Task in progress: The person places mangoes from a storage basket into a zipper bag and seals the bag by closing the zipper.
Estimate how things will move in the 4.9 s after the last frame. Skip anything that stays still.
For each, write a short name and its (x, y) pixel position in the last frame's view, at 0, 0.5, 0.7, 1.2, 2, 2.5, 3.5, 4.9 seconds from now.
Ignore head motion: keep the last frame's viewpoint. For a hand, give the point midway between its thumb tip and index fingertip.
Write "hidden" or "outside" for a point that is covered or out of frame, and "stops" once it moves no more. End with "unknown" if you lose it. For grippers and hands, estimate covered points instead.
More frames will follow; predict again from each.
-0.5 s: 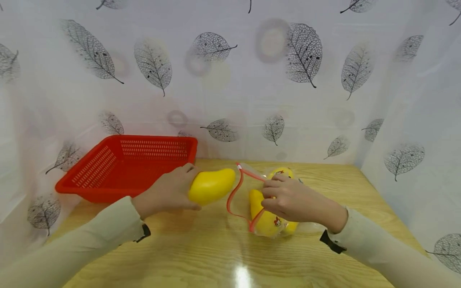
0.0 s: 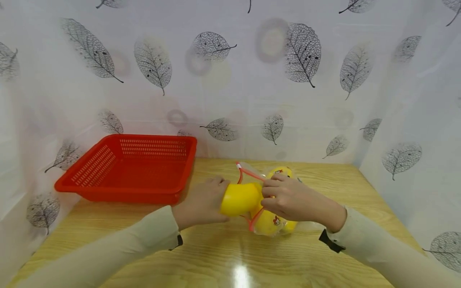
clear zipper bag with red seal and mangoes: (267, 200) (266, 200) (265, 199) (267, 198) (267, 198) (268, 200) (269, 199) (286, 168)
yellow mango: (241, 199) (246, 193) (248, 190) (251, 190) (254, 190) (251, 193) (255, 194) (272, 155)
left hand: (229, 202) (235, 197) (238, 193) (246, 193) (240, 184) (239, 173) (241, 162) (248, 134)
right hand: (265, 206) (264, 206) (265, 206) (266, 205) (267, 204) (269, 205) (277, 227) (337, 142)

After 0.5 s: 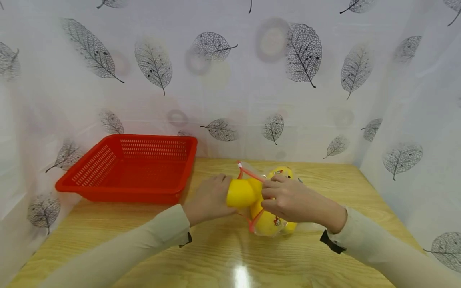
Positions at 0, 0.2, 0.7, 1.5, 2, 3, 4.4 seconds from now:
clear zipper bag with red seal and mangoes: (267, 200) (266, 199) (268, 198) (268, 199) (269, 200) (270, 199) (287, 169)
yellow mango: (246, 193) (249, 191) (251, 190) (255, 190) (252, 193) (256, 194) (273, 155)
left hand: (236, 197) (239, 193) (247, 193) (241, 184) (240, 174) (242, 162) (249, 134)
right hand: (265, 206) (266, 206) (267, 205) (268, 204) (270, 205) (278, 227) (338, 142)

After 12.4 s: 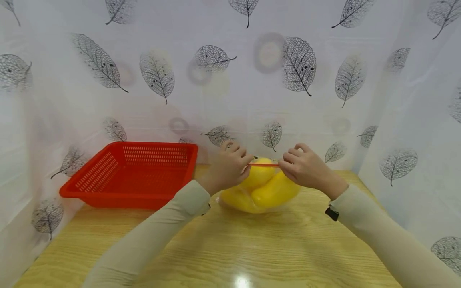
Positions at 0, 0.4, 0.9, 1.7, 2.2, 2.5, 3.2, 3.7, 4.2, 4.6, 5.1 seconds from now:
clear zipper bag with red seal and mangoes: (260, 186) (260, 186) (260, 186) (262, 186) (262, 186) (262, 186) (259, 187) (257, 195) (249, 201) (246, 200) (246, 198)
left hand: (250, 163) (262, 164) (263, 164) (265, 164) (264, 164) (263, 165) (256, 167) (250, 188) (239, 205) (235, 213) (243, 220)
right hand: (282, 165) (282, 165) (283, 166) (294, 167) (301, 167) (306, 167) (313, 170) (307, 191) (294, 218) (284, 227) (288, 218)

